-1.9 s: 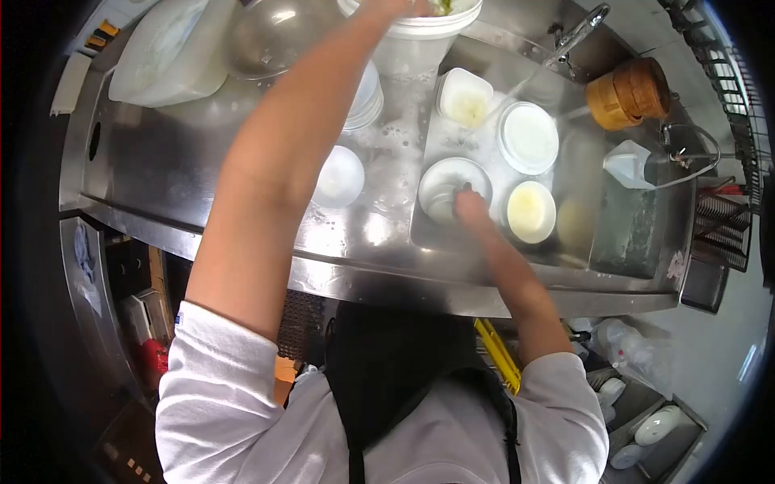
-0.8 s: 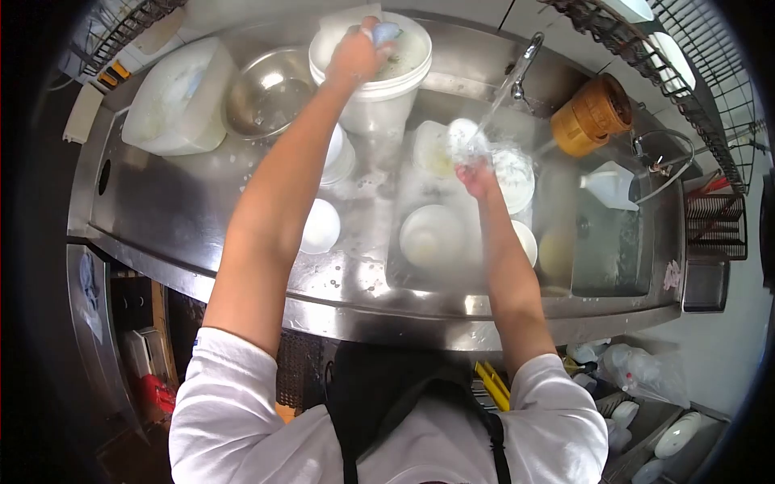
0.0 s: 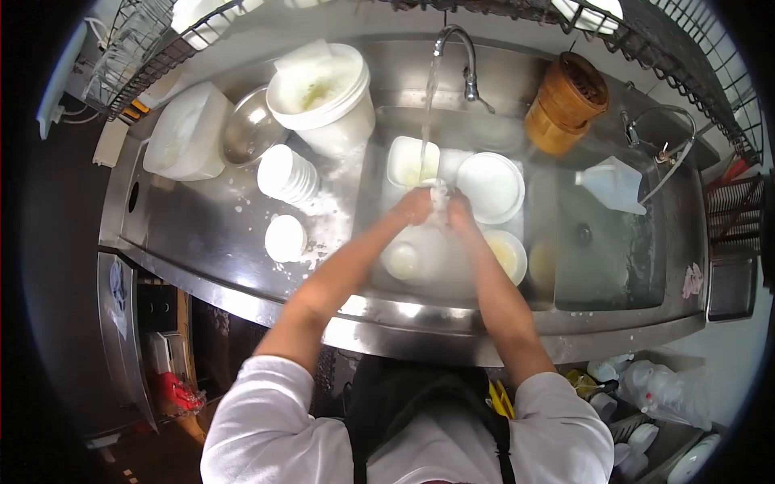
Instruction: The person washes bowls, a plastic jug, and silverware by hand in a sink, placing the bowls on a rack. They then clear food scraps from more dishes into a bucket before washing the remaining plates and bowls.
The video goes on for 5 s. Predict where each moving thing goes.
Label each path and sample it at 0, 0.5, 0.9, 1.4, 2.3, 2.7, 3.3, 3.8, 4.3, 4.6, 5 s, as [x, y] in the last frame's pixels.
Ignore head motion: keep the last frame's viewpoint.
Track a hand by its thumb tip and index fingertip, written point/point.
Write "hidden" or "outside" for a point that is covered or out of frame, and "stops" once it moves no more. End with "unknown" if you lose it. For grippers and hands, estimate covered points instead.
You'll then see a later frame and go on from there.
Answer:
blue and green sponge: [434, 196] [435, 191] [416, 175] [412, 187] [387, 194] [353, 232] [308, 285] [302, 280] [323, 278] [340, 278] [378, 271]
small white bowl: [441, 202] [441, 215] [442, 188] [442, 189] [405, 220] [372, 225] [288, 234] [277, 240] stops
small white bowl: [402, 260] [402, 260] [402, 260] [402, 260] hidden hidden hidden [406, 260] [421, 154] [416, 148] [429, 143]
left hand: [434, 205]/[437, 201] [432, 199]/[433, 180] [418, 182]/[415, 167] [420, 193]/[416, 182] [386, 207]/[385, 197] [337, 218]/[356, 210] [301, 275]/[321, 275] [289, 260]/[313, 264] [312, 263]/[336, 266] [329, 265]/[350, 266] [371, 260]/[388, 260]
right hand: [446, 194]/[440, 195] [455, 218]/[447, 201] [451, 192]/[452, 183] [443, 200]/[435, 197] [411, 215]/[410, 205] [379, 232]/[374, 228] [295, 226]/[303, 217] [417, 248]/[418, 235] [431, 169]/[432, 164] [422, 161]/[419, 154] [431, 149]/[417, 145]

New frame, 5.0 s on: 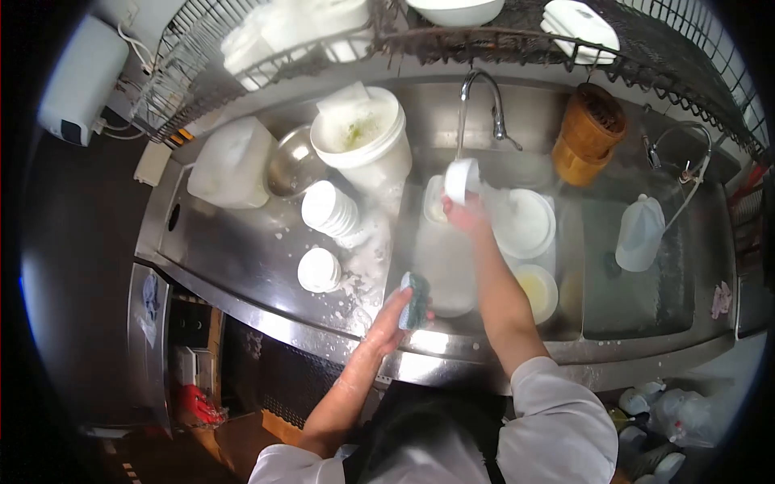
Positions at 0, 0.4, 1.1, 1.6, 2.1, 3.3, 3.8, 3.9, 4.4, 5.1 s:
blue and green sponge: [413, 300] [403, 301] hidden hidden [443, 238] [420, 232] [429, 246] [421, 235] [392, 232] [354, 127]
small white bowl: [461, 181] [459, 166] [463, 257] [457, 253] [466, 243] [436, 249] [421, 270] [427, 261] [409, 236] [312, 186]
left hand: [407, 289]/[423, 290] [397, 286]/[414, 287] [460, 267]/[467, 255] [452, 244]/[450, 225] [447, 250]/[440, 236] [419, 243]/[408, 230] [412, 254]/[415, 238] [413, 247]/[409, 230] [368, 219]/[388, 221] [283, 199]/[284, 195]
right hand: [463, 186]/[451, 184] [458, 175]/[446, 168] [474, 267]/[463, 259] [466, 258]/[458, 246] [470, 253]/[471, 242] [440, 250]/[450, 232] [426, 260]/[431, 251] [430, 253]/[437, 243] [410, 243]/[407, 240] [326, 189]/[334, 186]

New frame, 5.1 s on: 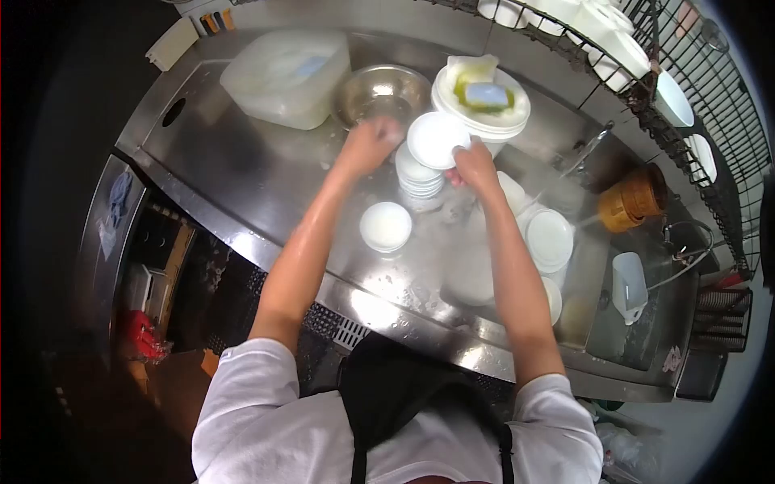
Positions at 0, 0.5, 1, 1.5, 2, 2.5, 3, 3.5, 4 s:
small white bowl: [385, 225] [394, 231] [415, 140] [401, 156] hidden hidden hidden hidden hidden
small white bowl: [437, 139] [420, 153] hidden hidden hidden hidden hidden hidden hidden
short stack of white bowls: [386, 232] [394, 237] [414, 149] [408, 160] hidden hidden hidden hidden hidden
tall stack of white bowls: [419, 173] [419, 173] [419, 183] [415, 168] [389, 192] [417, 205] [400, 215] [431, 228] [566, 286]
chrome faucet handle: hidden hidden hidden hidden hidden hidden [578, 186] [579, 173] [580, 161]
left hand: [400, 138]/[393, 133] [382, 232]/[382, 224] [402, 143]/[399, 147] [396, 164]/[406, 159] [361, 185]/[387, 175] [379, 197]/[407, 188] [373, 203]/[396, 194] [406, 209]/[425, 203] [562, 278]/[566, 278]
right hand: [457, 150]/[457, 150] [412, 250]/[416, 217] [419, 174]/[450, 127] [445, 156]/[437, 163] [418, 158]/[427, 147] [482, 163]/[468, 159] [587, 173]/[581, 171] [509, 208]/[499, 198] [612, 287]/[596, 276]

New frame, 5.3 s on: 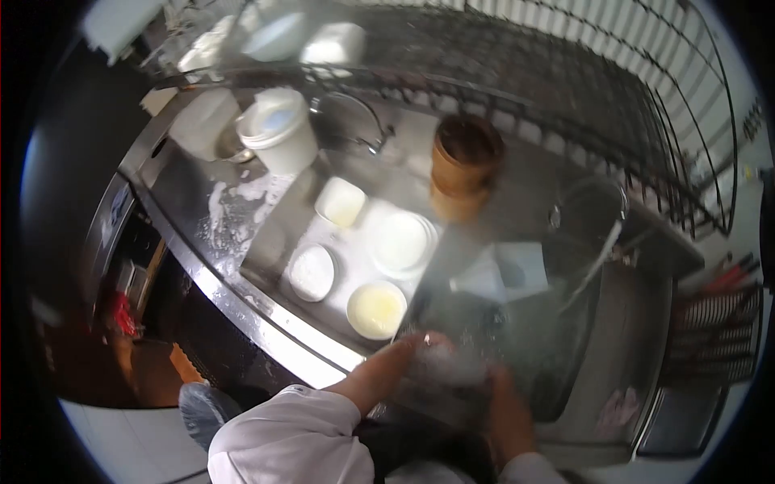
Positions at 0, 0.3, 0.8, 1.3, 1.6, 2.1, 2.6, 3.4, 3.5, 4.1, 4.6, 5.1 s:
tall stack of white bowls: [458, 363] [453, 368] [460, 376] [455, 374] [458, 377] [459, 380] [460, 379] [461, 373] [458, 378] [451, 375] [458, 375] [459, 376]
left hand: [439, 346]/[446, 344] [439, 336]/[447, 348] [449, 351]/[453, 356] [446, 351]/[451, 357] [450, 352]/[454, 352] [444, 351]/[450, 354] [457, 356]/[449, 361] [454, 348]/[445, 347] [458, 365]/[443, 352] [438, 349]/[439, 357] [442, 352]/[446, 356] [455, 351]/[456, 358]
right hand: [485, 349]/[478, 349] [498, 361]/[489, 361] [489, 373]/[482, 368] [478, 362]/[475, 366] [483, 367]/[475, 367] [491, 369]/[487, 363] [485, 357]/[481, 356] [484, 355]/[482, 355] [484, 356]/[482, 356] [484, 356]/[481, 357] [483, 357]/[477, 363] [487, 366]/[479, 371]

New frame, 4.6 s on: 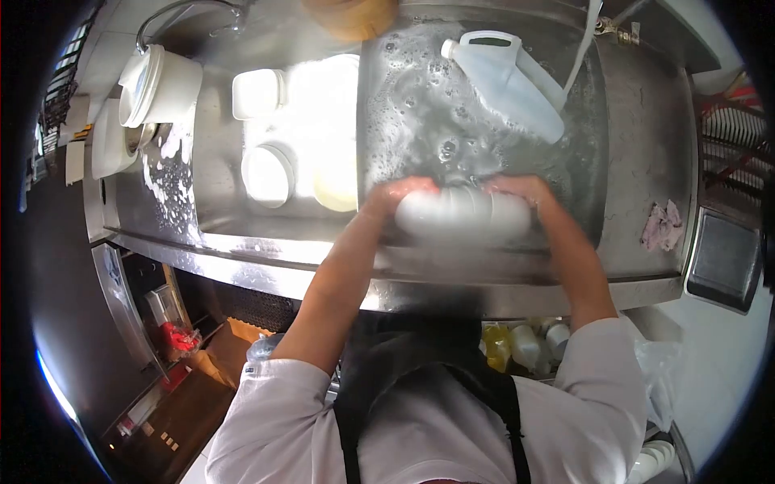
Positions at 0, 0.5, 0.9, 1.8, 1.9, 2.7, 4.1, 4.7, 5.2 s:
tall stack of white bowls: [463, 214] [464, 216] [473, 216] [462, 217] [461, 215] [464, 212] [460, 213] [454, 197] [445, 202]
left hand: [431, 194]/[439, 195] [445, 188]/[451, 195] [450, 193]/[458, 197] [434, 191]/[440, 187] [436, 200]/[440, 193] [441, 198]/[450, 196] [431, 216]/[446, 196] [426, 186]/[444, 189] [427, 171]/[448, 180]
right hand: [484, 184]/[482, 191] [493, 195]/[488, 201] [499, 204]/[493, 203] [494, 195]/[488, 191] [486, 196]/[479, 193] [474, 183]/[474, 194] [480, 187]/[475, 188] [479, 168]/[467, 178] [498, 192]/[472, 191]

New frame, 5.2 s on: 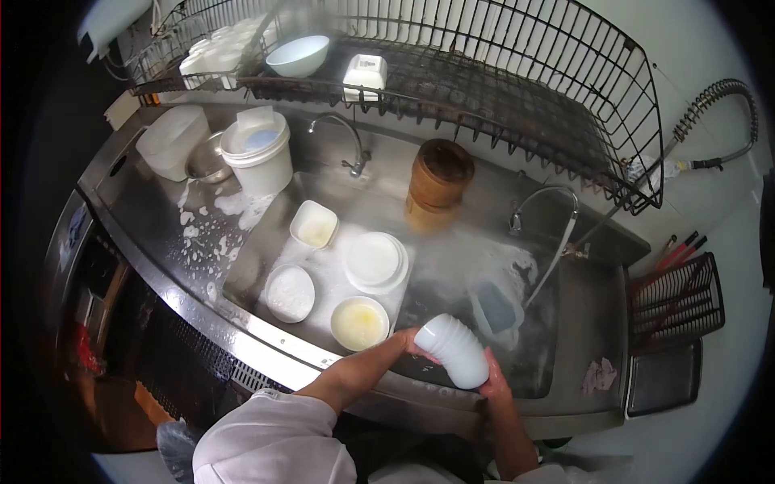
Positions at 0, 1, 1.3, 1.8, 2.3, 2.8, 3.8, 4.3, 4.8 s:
tall stack of white bowls: [453, 351] outside [385, 5] [369, 26] [351, 27] [290, 16] hidden hidden hidden
wide white bowl: [298, 56] [298, 56] [298, 56] [298, 56] [289, 59] [269, 64] hidden hidden hidden
left hand: [441, 332]/[451, 342] outside [386, 9]/[390, 12] [339, 32]/[332, 26] [286, 43]/[290, 33] [270, 43]/[270, 33] [249, 75]/[235, 39] [300, 227]/[289, 217] [302, 225]/[297, 231]
right hand: [489, 347]/[469, 349] outside/[521, 19] outside/[417, 5] [386, 6]/[429, 23] outside/[400, 14] [304, 51]/[344, 33] [321, 82]/[335, 69] [393, 315]/[405, 308] [390, 314]/[403, 308]

